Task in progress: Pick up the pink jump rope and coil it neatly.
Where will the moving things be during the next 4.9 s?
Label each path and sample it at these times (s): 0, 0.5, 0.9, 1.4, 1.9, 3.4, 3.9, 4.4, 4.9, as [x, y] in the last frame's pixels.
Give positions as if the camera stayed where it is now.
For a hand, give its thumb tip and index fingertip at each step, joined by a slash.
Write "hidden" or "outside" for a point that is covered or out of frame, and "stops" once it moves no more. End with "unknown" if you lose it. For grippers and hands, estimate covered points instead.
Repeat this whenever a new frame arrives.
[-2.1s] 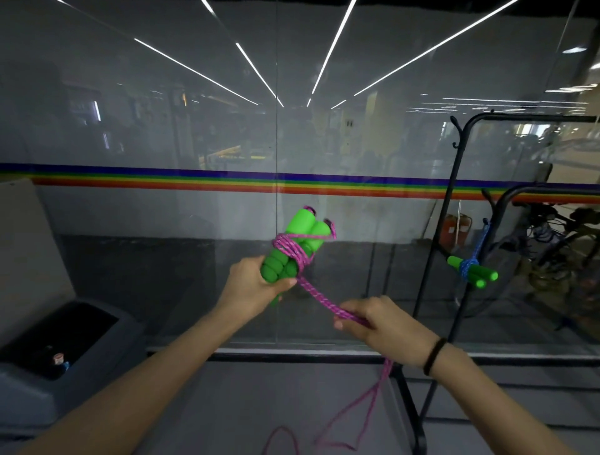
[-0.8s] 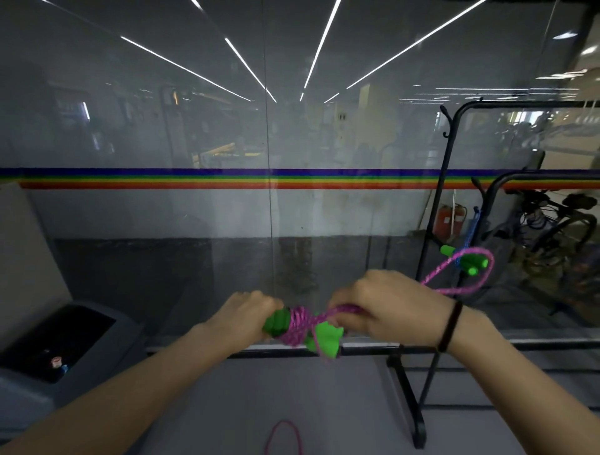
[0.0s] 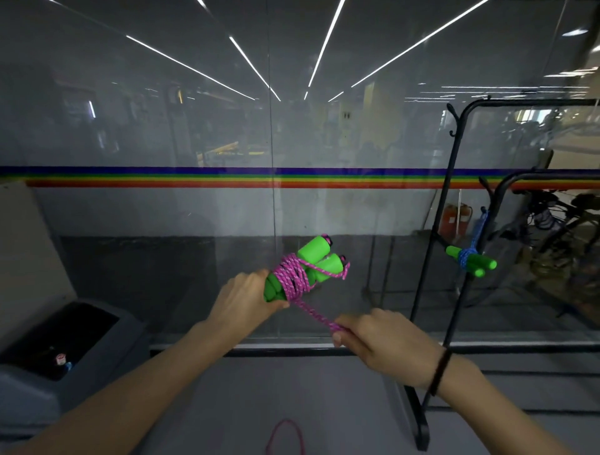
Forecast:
pink jump rope with green handles: [293, 277] [347, 329] [313, 277] [328, 282] [347, 290] [345, 276] [343, 277] [336, 272] [326, 283]
left hand: [291, 302]/[270, 289] [334, 347]/[326, 334] [325, 304]/[325, 303] [348, 307]/[351, 306] [354, 326]/[359, 319] [365, 316]/[360, 296] [374, 317]/[355, 286] [358, 312]/[338, 291] [348, 319]/[330, 301]
right hand: [328, 327]/[330, 327] [354, 279]/[354, 285] [342, 293]/[345, 291] [347, 281]/[342, 273] [402, 263]/[402, 279] [381, 280]/[374, 269] [375, 285]/[369, 283] [357, 295]/[357, 272] [344, 298]/[348, 290]

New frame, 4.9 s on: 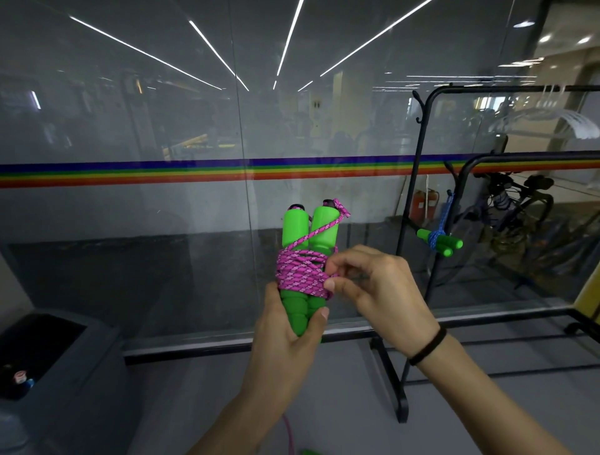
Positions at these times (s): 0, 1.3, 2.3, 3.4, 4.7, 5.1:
pink jump rope with green handles: [303, 272] [303, 263] [307, 287] [304, 304] [291, 312] [274, 310]
left hand: [327, 305]/[307, 289] [323, 298]/[299, 285] [326, 312]/[305, 314] [315, 324]/[294, 324] [298, 329]/[290, 332] [273, 323]/[285, 331]
right hand: [322, 285]/[325, 277] [320, 271]/[322, 257] [320, 290]/[327, 287] [313, 320]/[322, 310] [309, 311]/[312, 313] [339, 293]/[340, 294]

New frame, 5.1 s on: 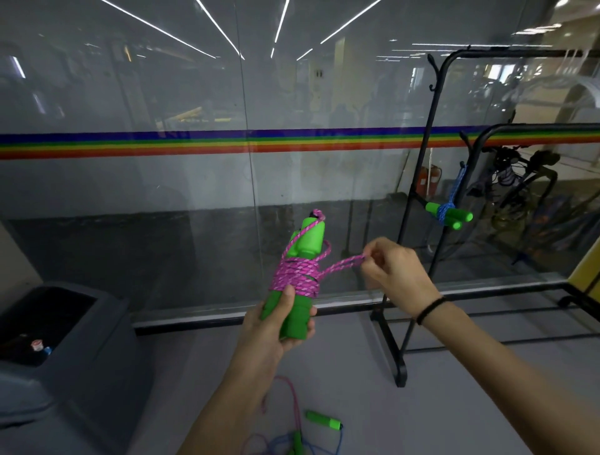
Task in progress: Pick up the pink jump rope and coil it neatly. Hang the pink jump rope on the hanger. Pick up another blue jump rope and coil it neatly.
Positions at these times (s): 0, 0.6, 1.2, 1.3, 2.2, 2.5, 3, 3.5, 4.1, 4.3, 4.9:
pink jump rope with green handles: [297, 276] [315, 311] [282, 323] [276, 322] [359, 324] [408, 264] [439, 178] [450, 182] [455, 183] [455, 183] hidden
left hand: [298, 288]/[308, 297] [347, 334]/[330, 296] [288, 365]/[297, 334] [280, 365]/[294, 336] [380, 264]/[381, 259] [431, 215]/[434, 211] [461, 131]/[462, 131] [455, 153]/[457, 149] [417, 187]/[426, 185] [381, 216]/[391, 213] [255, 365]/[262, 355]
right hand: [361, 260]/[362, 261] [315, 281]/[325, 290] [361, 247]/[367, 269] [359, 245]/[360, 275] [380, 257]/[386, 266] [434, 217]/[439, 217] [470, 136]/[467, 129] [477, 147]/[468, 143] [447, 192]/[440, 194] [412, 219]/[406, 221] [307, 352]/[306, 357]

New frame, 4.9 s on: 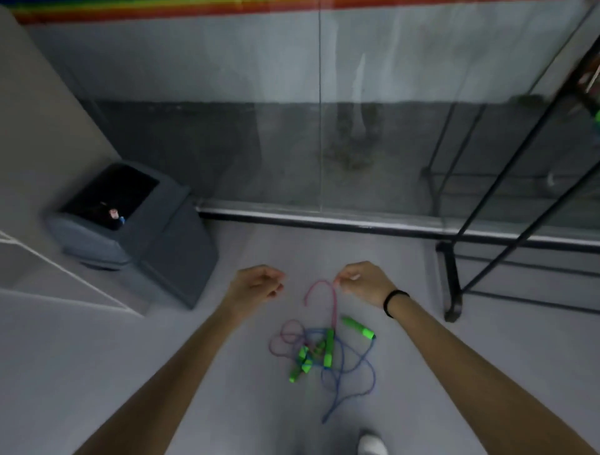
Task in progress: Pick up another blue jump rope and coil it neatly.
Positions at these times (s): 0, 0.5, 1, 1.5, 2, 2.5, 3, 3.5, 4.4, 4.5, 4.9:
blue jump rope with green handles: [341, 359] [341, 359] [330, 361] [316, 357] [313, 367] [307, 372] [307, 345] [310, 336] [247, 124] [256, 123] [347, 39]
left hand: [273, 283]/[282, 275] [285, 342]/[290, 341] [282, 363]/[287, 362] [289, 358]/[294, 358] [304, 360]/[306, 353] [313, 361]/[313, 360] [308, 355]/[308, 347] [310, 328]/[308, 315] [277, 169]/[291, 142] [283, 154]/[301, 133] [347, 174]/[358, 123]
right hand: [337, 282]/[336, 287] [332, 349]/[330, 351] [319, 360]/[333, 355] [315, 344]/[313, 334] [310, 353]/[312, 342] [319, 345]/[313, 331] [342, 343]/[343, 338] [321, 306]/[320, 318] [326, 12]/[300, 40] [347, 18]/[309, 41] outside

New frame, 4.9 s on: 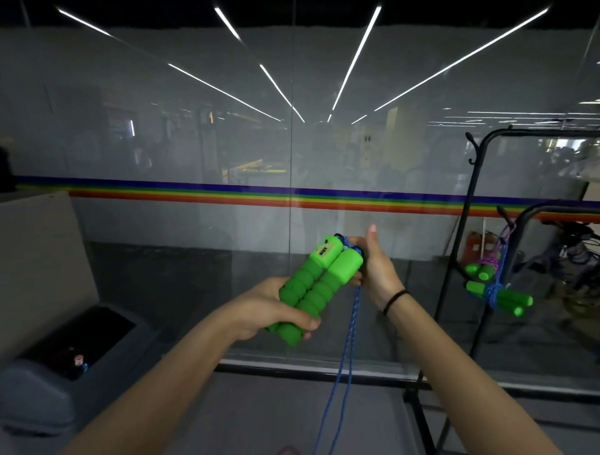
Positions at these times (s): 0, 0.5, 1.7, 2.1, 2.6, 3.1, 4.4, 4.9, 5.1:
blue jump rope with green handles: [314, 284] [347, 304] [359, 278] [345, 296] [347, 259] [346, 307] [354, 335] [314, 261] [330, 297]
left hand: [316, 333]/[319, 310] [327, 308]/[337, 295] [348, 318]/[350, 289] [326, 318]/[330, 290] [353, 299]/[343, 277] [326, 319]/[334, 296] [344, 339]/[355, 320] [326, 287]/[313, 272] [323, 322]/[322, 286]
right hand: [367, 224]/[337, 248] [355, 299]/[356, 299] [359, 292]/[359, 299] [351, 320]/[350, 315] [365, 288]/[357, 307] [351, 307]/[349, 297] [362, 293]/[363, 301] [367, 310]/[368, 331] [360, 322]/[364, 320]

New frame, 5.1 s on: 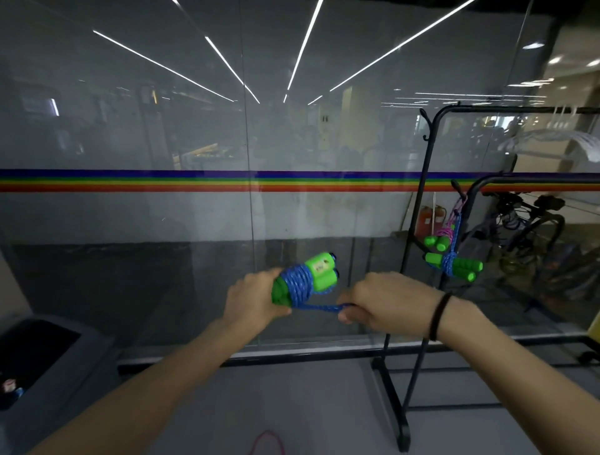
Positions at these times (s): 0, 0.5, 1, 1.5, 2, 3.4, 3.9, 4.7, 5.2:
blue jump rope with green handles: [298, 284] [336, 298] [306, 272] [290, 278] [302, 273] [313, 261] [303, 276] [304, 278] [306, 281]
left hand: [293, 311]/[289, 273] [335, 343]/[337, 307] [315, 301]/[303, 284] [307, 308]/[295, 294] [330, 297]/[318, 279] [339, 297]/[303, 237] [319, 302]/[291, 252] [318, 300]/[286, 254] [322, 302]/[295, 259]
right hand: [332, 308]/[336, 305] [338, 306]/[354, 288] [328, 277]/[333, 297] [359, 276]/[357, 283] [329, 281]/[317, 287] [334, 268]/[335, 260] [317, 292]/[325, 286] [323, 277]/[322, 269] [326, 283]/[322, 275]

